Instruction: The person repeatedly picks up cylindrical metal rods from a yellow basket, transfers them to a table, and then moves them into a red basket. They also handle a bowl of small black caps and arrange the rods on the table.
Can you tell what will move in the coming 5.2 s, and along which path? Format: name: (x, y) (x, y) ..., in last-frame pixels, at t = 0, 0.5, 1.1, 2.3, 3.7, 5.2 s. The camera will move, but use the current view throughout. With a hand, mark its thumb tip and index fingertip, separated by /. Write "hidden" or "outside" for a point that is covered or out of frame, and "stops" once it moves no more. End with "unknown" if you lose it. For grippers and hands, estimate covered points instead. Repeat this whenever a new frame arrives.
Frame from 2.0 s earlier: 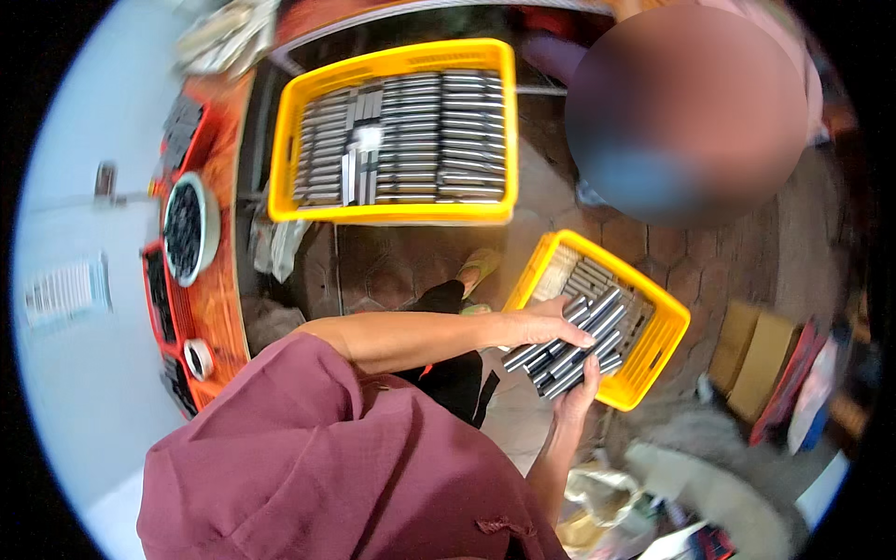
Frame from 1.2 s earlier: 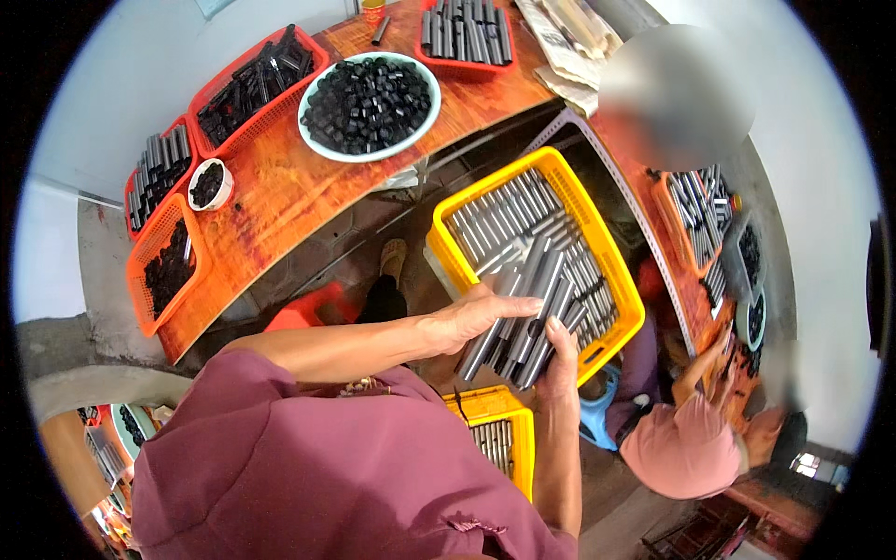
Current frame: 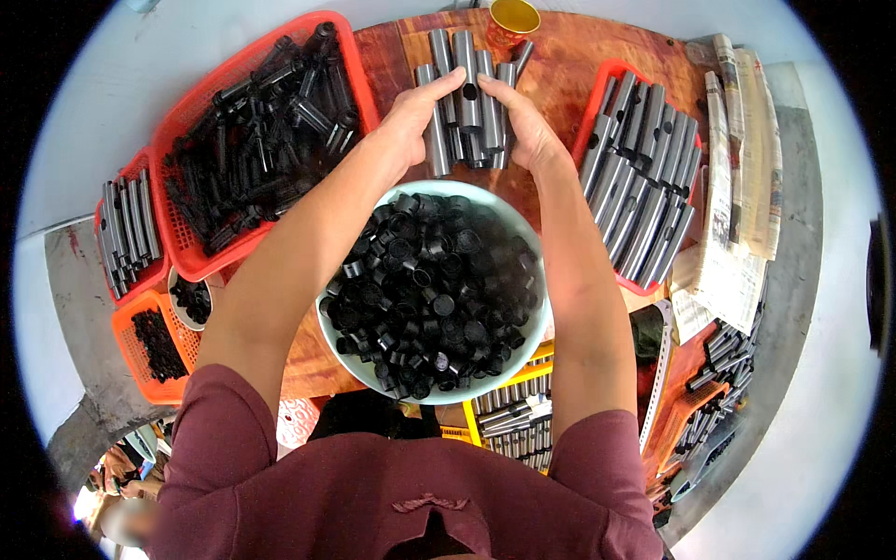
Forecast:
bundle of grey metal rods: (465, 104) (490, 117) (528, 98) hidden hidden hidden
bundle of grey metal rods: hidden hidden hidden (452, 525) (442, 460) (443, 459)
left hand: (462, 71)/(468, 88) (485, 107)/(474, 113) (492, 97)/(475, 94) (469, 520)/(478, 521) (468, 461)/(472, 457) (468, 463)/(473, 458)
right hand: (482, 78)/(467, 92) (500, 102)/(513, 118) (521, 108)/(560, 89) (417, 515)/(416, 510) (428, 464)/(420, 456) (427, 464)/(420, 454)

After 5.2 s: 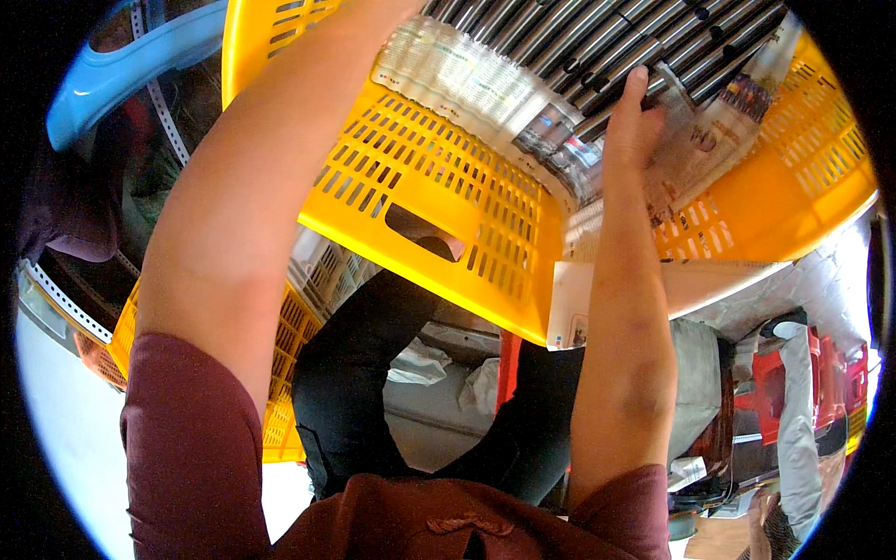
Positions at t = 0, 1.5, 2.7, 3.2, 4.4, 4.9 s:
bundle of grey metal rods: (560, 42) (575, 59) (490, 332) outside (344, 510) (342, 477)
left hand: outside (581, 32)/(526, 27) (518, 310)/(530, 191) outside (346, 499)/(344, 490) (342, 470)/(344, 462)
right hand: (640, 69)/(639, 87) (603, 46)/(628, 56) (547, 244)/(552, 178) outside (344, 499)/(346, 492) (342, 468)/(342, 458)

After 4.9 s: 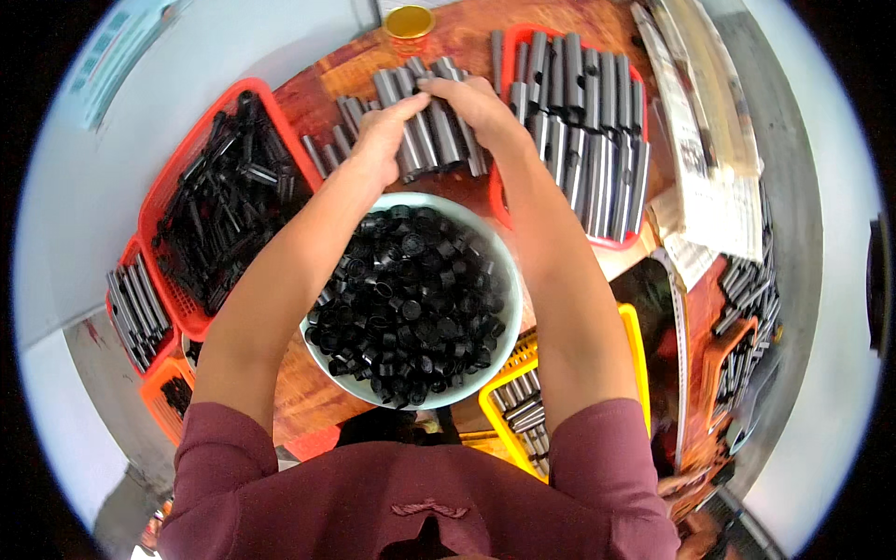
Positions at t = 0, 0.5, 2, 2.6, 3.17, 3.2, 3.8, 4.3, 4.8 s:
bundle of grey metal rods: (427, 120) (417, 105) hidden hidden hidden hidden hidden hidden hidden
small bunch of metal rods: hidden hidden (494, 454) (494, 454) (493, 440) (492, 440) (505, 470) hidden hidden
left hand: (424, 95)/(425, 99) (423, 102)/(421, 99) (544, 524)/(546, 521) (516, 502)/(517, 496) (481, 448)/(496, 439) (481, 447)/(495, 439) (505, 474)/(511, 470) (507, 484)/(513, 480) (501, 487)/(507, 483)
right hand: (426, 83)/(434, 94) (415, 87)/(455, 68) (462, 516)/(460, 512) (483, 508)/(480, 505) (473, 473)/(461, 476) (473, 474)/(461, 476) (477, 475)/(461, 476) (479, 476)/(467, 474) (489, 480)/(484, 480)

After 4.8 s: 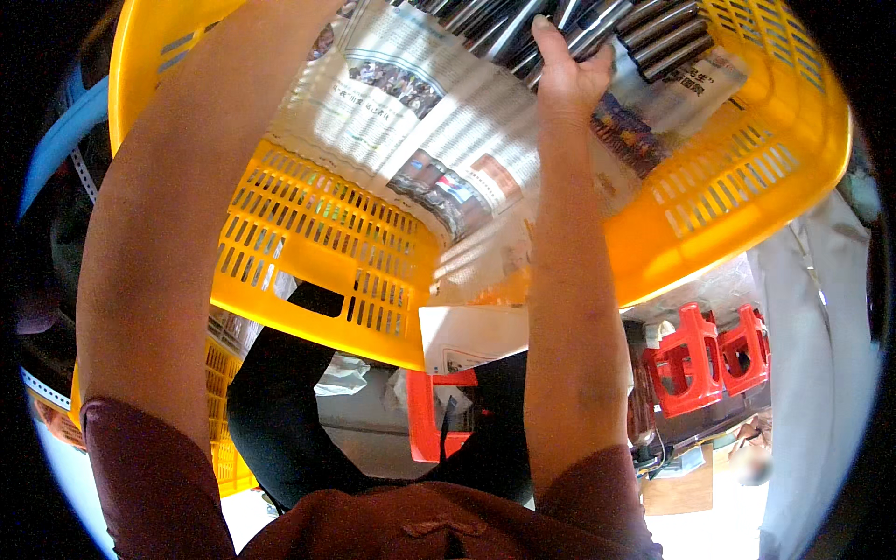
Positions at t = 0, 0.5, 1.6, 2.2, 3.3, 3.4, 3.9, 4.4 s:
bundle of grey metal rods: (525, 28) (504, 16) (382, 533) outside outside outside outside (311, 543)
left hand: outside outside (431, 499)/(426, 331) outside outside outside outside (311, 547)/(307, 529)
right hand: (541, 22)/(574, 20) (528, 16)/(541, 1) (512, 460)/(508, 362) outside outside outside outside (302, 538)/(296, 523)

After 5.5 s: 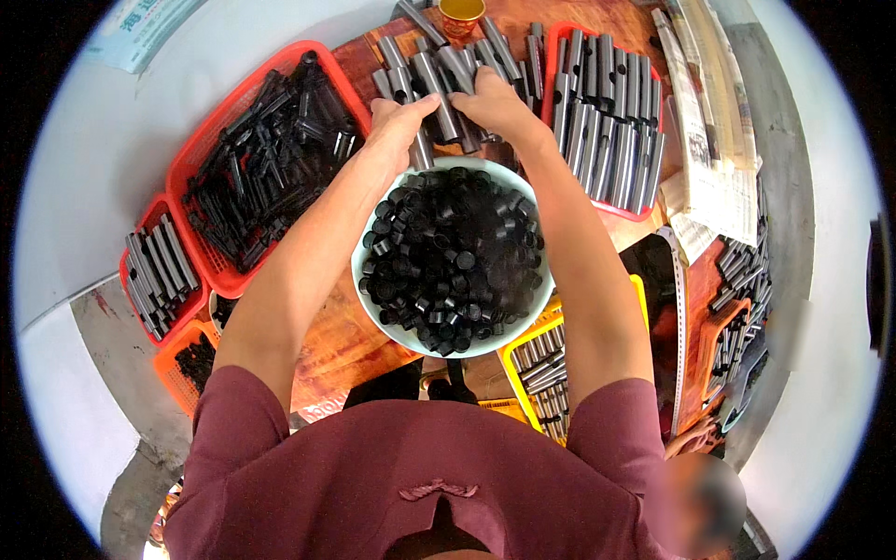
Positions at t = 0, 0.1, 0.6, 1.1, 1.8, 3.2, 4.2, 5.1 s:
bundle of grey metal rods: (437, 98) (437, 92) (445, 79) (443, 82) hidden hidden hidden hidden
left hand: (428, 97)/(415, 106) (437, 99)/(396, 104) (423, 96)/(391, 89) (416, 127)/(399, 106) (582, 241)/(594, 217) (572, 364)/(581, 345) (515, 461)/(514, 446) (547, 467)/(548, 457)
right hand: (450, 95)/(476, 84) (454, 98)/(479, 76) (464, 102)/(484, 82) (555, 212)/(574, 186) (507, 450)/(508, 447) (393, 480)/(385, 476) (419, 499)/(414, 493) (426, 495)/(421, 489)

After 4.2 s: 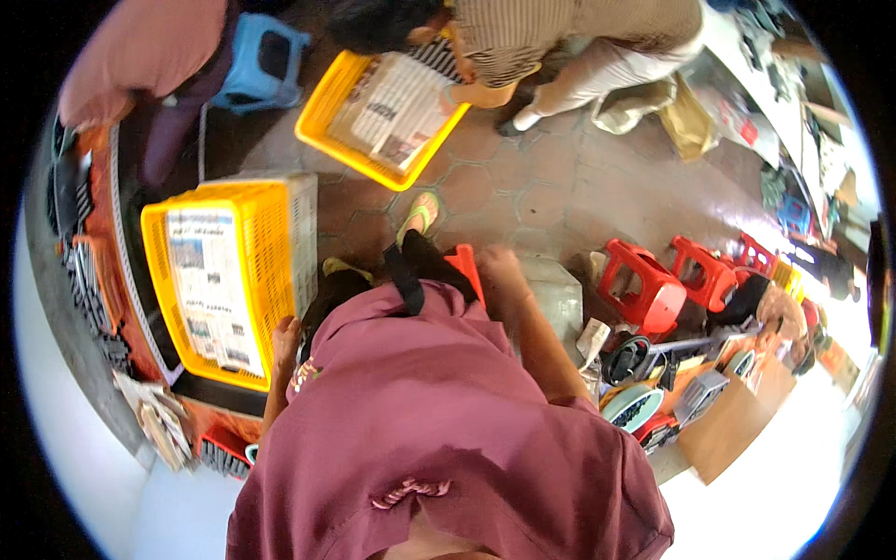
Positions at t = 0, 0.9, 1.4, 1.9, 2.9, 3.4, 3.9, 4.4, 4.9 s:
left hand: (299, 318)/(299, 319) (266, 246)/(266, 243) (242, 258)/(244, 255) (305, 258)/(305, 252) (284, 312)/(288, 308) (323, 339)/(327, 335) (340, 351)/(341, 347) (300, 381)/(302, 375) (279, 387)/(281, 379)
right hand: (481, 253)/(484, 252) (464, 259)/(465, 263) (406, 249)/(411, 247) (374, 207)/(381, 206) (357, 242)/(363, 240) (366, 242)/(373, 235) (411, 224)/(418, 213) (386, 267)/(396, 263) (392, 312)/(401, 306)

